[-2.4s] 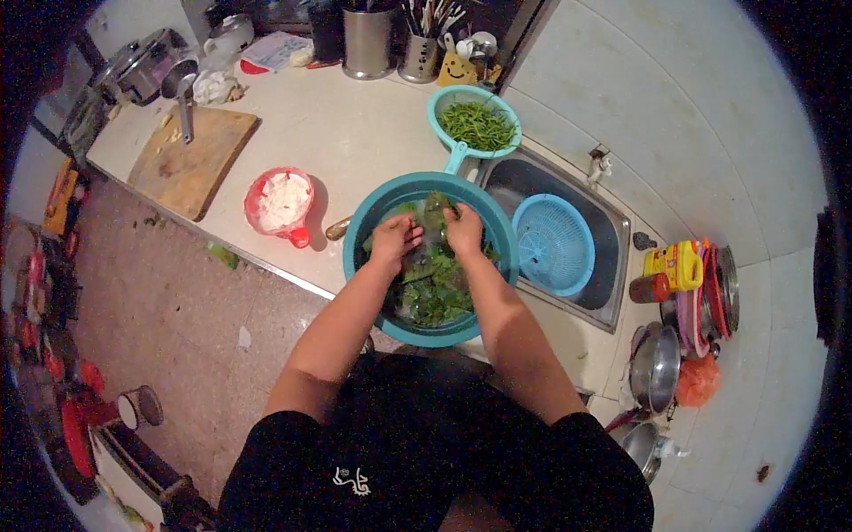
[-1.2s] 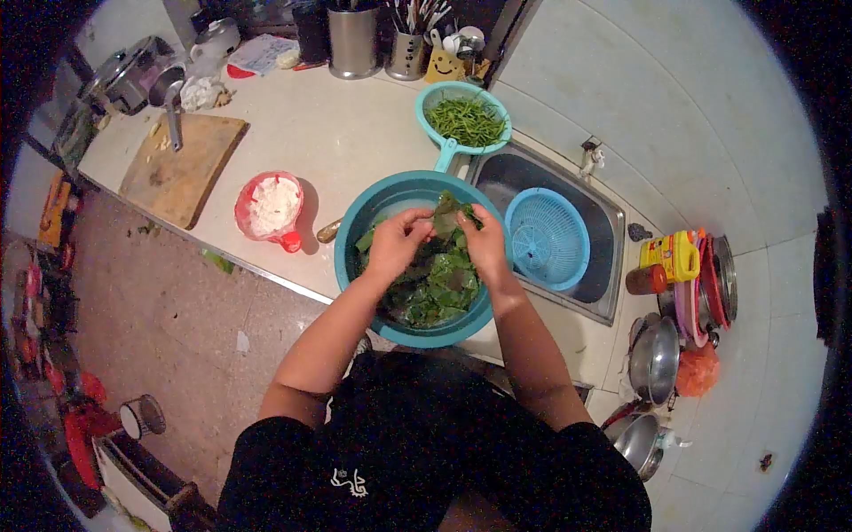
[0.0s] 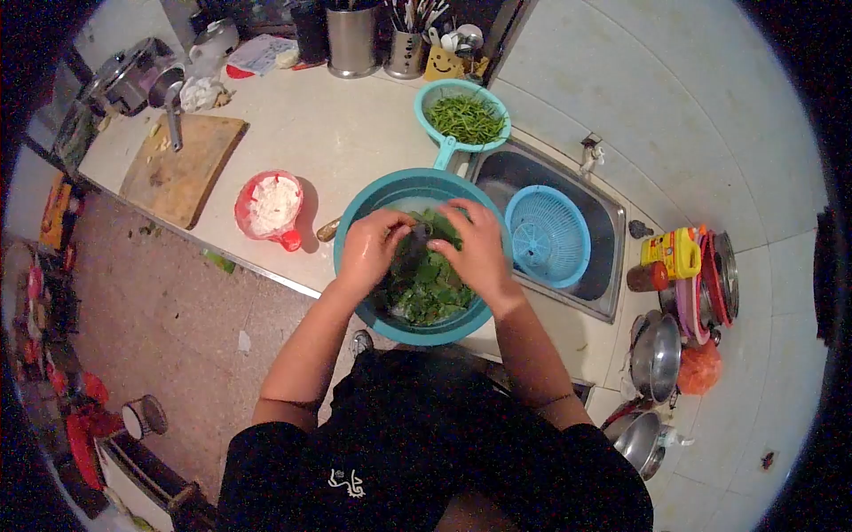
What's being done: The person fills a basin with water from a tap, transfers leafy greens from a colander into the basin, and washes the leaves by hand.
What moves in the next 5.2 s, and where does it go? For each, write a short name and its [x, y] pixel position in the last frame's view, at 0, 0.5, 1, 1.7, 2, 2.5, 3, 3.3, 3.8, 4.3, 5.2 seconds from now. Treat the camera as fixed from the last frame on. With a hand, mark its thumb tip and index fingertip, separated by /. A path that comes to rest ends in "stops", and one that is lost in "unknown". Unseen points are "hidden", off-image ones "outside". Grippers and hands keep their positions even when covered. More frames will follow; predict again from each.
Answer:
green leafy sprig: [434, 229] [424, 237] [432, 236] [427, 252] [433, 258] hidden hidden hidden hidden hidden hidden
left hand: [404, 227]/[405, 220] [412, 240]/[411, 235] [405, 242]/[401, 237] [422, 256]/[419, 248] [431, 263]/[426, 256] [400, 250]/[400, 243] [383, 264]/[383, 251] [418, 282]/[424, 254] [402, 268]/[401, 228] [400, 269]/[395, 239] [392, 257]/[398, 241]
right hand: [436, 243]/[443, 215] [436, 238]/[435, 231] [445, 233]/[448, 222] [432, 251]/[433, 245] [439, 260]/[441, 254] [498, 375]/[499, 378] [458, 377]/[463, 364] [470, 311]/[470, 297] [448, 222]/[442, 210] [434, 236]/[423, 225] [439, 226]/[439, 214]

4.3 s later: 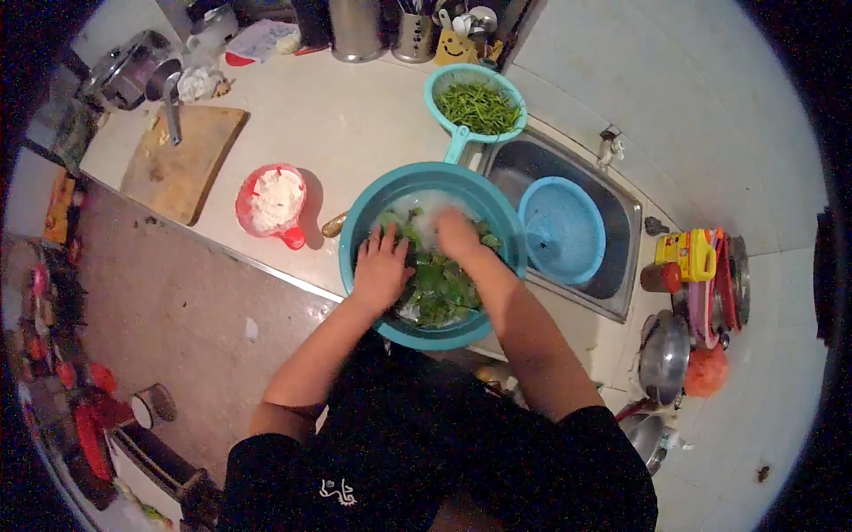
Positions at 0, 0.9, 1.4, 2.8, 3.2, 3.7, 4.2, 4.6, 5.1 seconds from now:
small bunch of green leaves: [455, 214] [452, 216] [436, 226] [441, 217] [467, 206] [482, 218] [571, 199] [545, 223] [545, 223]
left hand: [408, 271]/[404, 239] [401, 259]/[407, 242] [400, 263]/[406, 244] [425, 224]/[428, 219] [446, 216]/[454, 189] [409, 229]/[413, 213] [404, 232]/[410, 218] [415, 247]/[420, 233] [432, 231]/[421, 210]
right hand: [445, 233]/[433, 221] [450, 224]/[450, 211] [428, 229]/[435, 217] [451, 219]/[450, 208] [458, 210]/[461, 194] [480, 223]/[481, 203] [579, 198]/[594, 188] [447, 231]/[457, 208] [442, 212]/[443, 211]

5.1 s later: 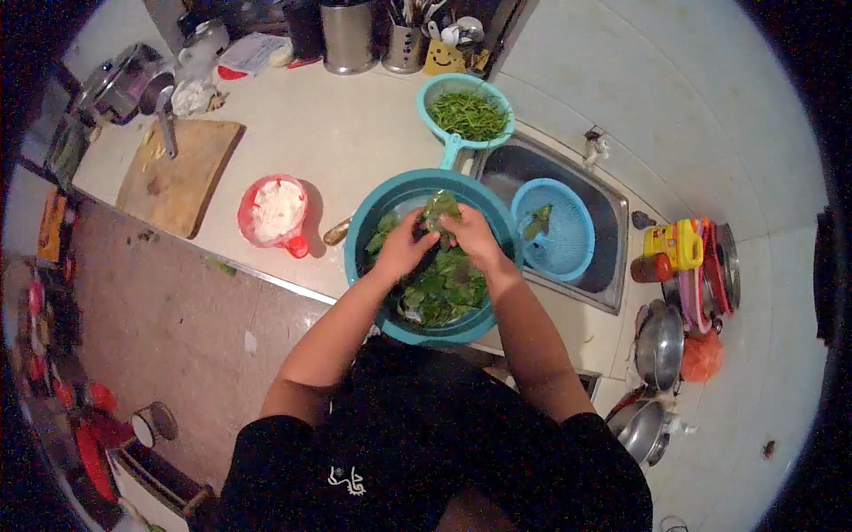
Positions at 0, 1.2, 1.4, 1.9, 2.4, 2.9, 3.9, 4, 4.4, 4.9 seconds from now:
bunch of green leaves: [439, 213] [426, 236] [431, 233] [432, 227] [439, 220] [436, 221] [463, 197] [469, 192] [471, 191] [455, 238]
left hand: [433, 234]/[422, 214] [423, 247]/[416, 230] [420, 249]/[416, 234] [422, 248]/[416, 232] [424, 232]/[422, 206] [424, 239]/[425, 220] [421, 247]/[417, 226] [420, 246]/[417, 226] [420, 247]/[416, 224] [421, 232]/[418, 215]
right hand: [441, 216]/[441, 215] [436, 241]/[426, 226] [446, 223]/[448, 213] [443, 227]/[441, 211] [455, 218]/[444, 202] [429, 219]/[431, 209] [449, 205]/[448, 196] [457, 190]/[458, 186] [465, 196]/[464, 176] [463, 243]/[462, 226]

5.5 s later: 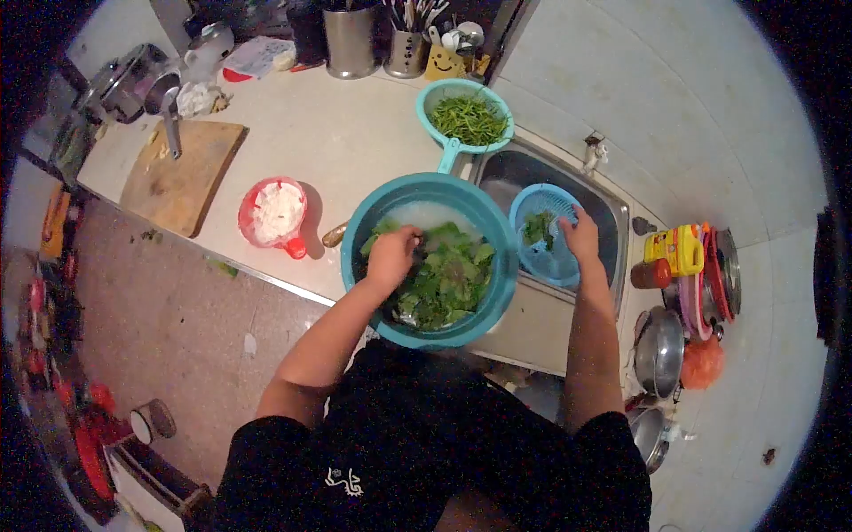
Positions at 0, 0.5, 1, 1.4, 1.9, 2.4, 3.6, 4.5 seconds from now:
handful of green leaves: hidden [434, 240] [428, 232] [432, 223] [427, 231] [430, 223] [429, 218] [452, 212]
left hand: [413, 241]/[416, 231] [431, 241]/[430, 225] [416, 229]/[416, 214] [418, 221]/[411, 213] [416, 227]/[412, 223] [427, 230]/[415, 224] [421, 216]/[426, 210] [440, 218]/[444, 212]
right hand: [558, 222]/[572, 202] [442, 243]/[448, 230] [431, 241]/[432, 219] [440, 218]/[446, 219] [432, 223]/[442, 224] [435, 224]/[441, 223] [439, 226]/[446, 209] [434, 238]/[437, 205]

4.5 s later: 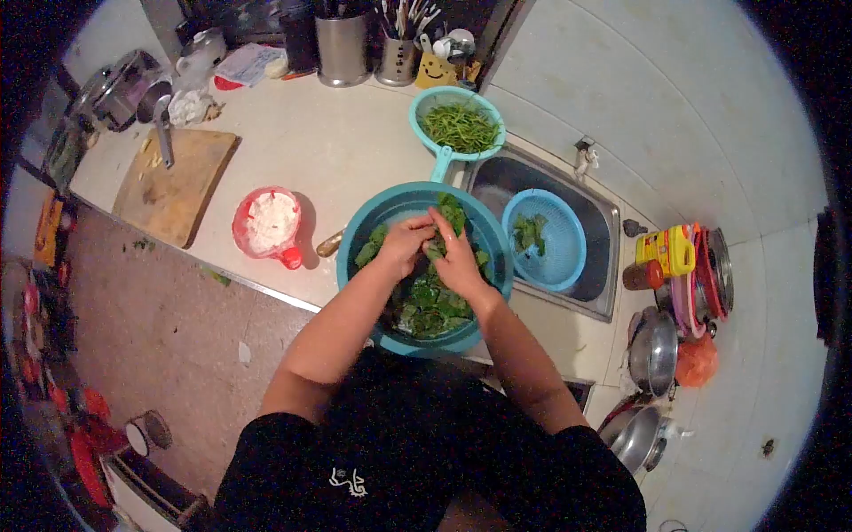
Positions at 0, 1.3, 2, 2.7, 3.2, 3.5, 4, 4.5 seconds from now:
handful of green leaves: [446, 221] [444, 234] [567, 203] [533, 236] stops
large handful of green leaves: hidden hidden hidden [443, 252] [423, 234] [422, 250] [426, 238] [419, 237]
left hand: [434, 227]/[438, 220] [418, 228]/[426, 227] [412, 228]/[414, 222] [428, 251]/[434, 243] [422, 248]/[412, 226] [416, 257]/[412, 243] [432, 245]/[424, 220] [406, 231]/[399, 234]
right hand: [429, 247]/[431, 214] [450, 244]/[439, 225] [568, 214]/[575, 188] [465, 239]/[457, 222] [434, 235]/[437, 223] [434, 253]/[435, 241] [437, 242]/[435, 229] [427, 241]/[424, 225]

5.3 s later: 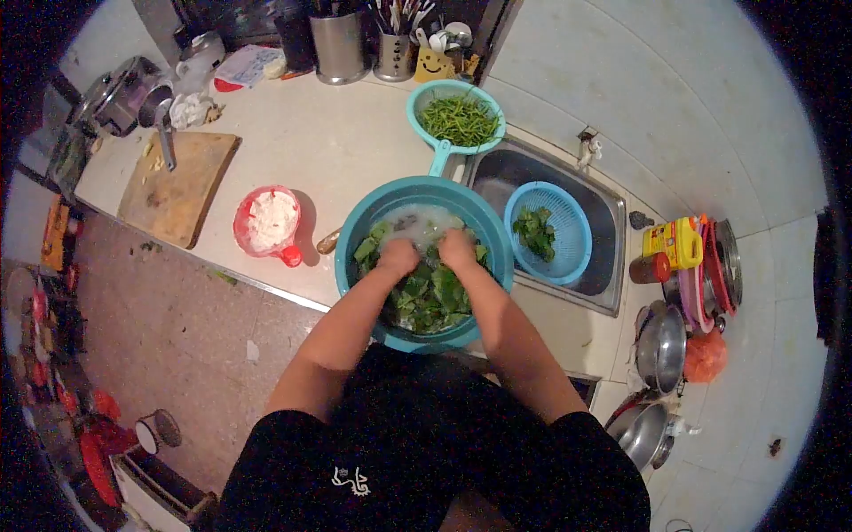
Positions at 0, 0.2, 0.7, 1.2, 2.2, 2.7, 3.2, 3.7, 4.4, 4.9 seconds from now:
large handful of green leaves: [427, 243] [422, 234] [424, 233] [420, 228] [420, 231] [424, 242] [434, 224] [451, 219] [475, 209] [553, 208]
left hand: [417, 253]/[410, 252] [412, 252]/[408, 249] [421, 248]/[414, 223] [413, 241]/[408, 229] [421, 231]/[420, 220] [416, 247]/[423, 225] [411, 201]/[429, 208] [416, 198]/[445, 208] [416, 244]/[414, 241] [407, 248]/[408, 237]
right hand: [441, 248]/[443, 228] [432, 241]/[433, 222] [427, 239]/[434, 227] [427, 223]/[438, 224] [424, 241]/[427, 220] [439, 253]/[436, 225] [425, 222]/[433, 207] [439, 222]/[441, 206] [472, 200]/[472, 190] [550, 195]/[555, 183]

